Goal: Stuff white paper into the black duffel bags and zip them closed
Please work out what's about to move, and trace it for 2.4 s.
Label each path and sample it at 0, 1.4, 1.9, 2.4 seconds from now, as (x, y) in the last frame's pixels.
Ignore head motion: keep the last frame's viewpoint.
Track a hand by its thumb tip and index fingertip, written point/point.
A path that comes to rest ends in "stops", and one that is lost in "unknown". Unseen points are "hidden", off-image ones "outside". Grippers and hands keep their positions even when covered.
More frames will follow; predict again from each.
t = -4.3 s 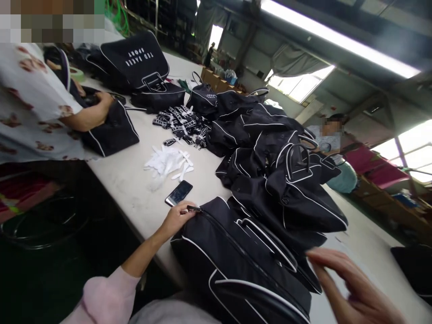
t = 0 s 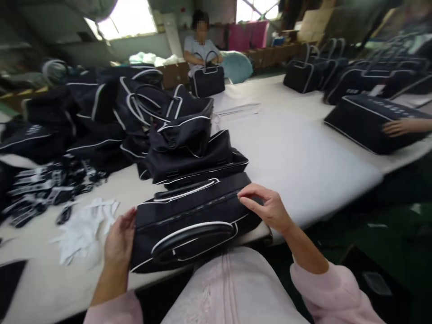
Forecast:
black duffel bag with white piping: (192, 221) (177, 233) (180, 225) (213, 200)
left hand: (122, 219)/(130, 214) (121, 258)/(130, 250) unknown
right hand: (241, 200)/(238, 198) (108, 262)/(104, 261) (226, 194)/(219, 186) (263, 176)/(261, 175)

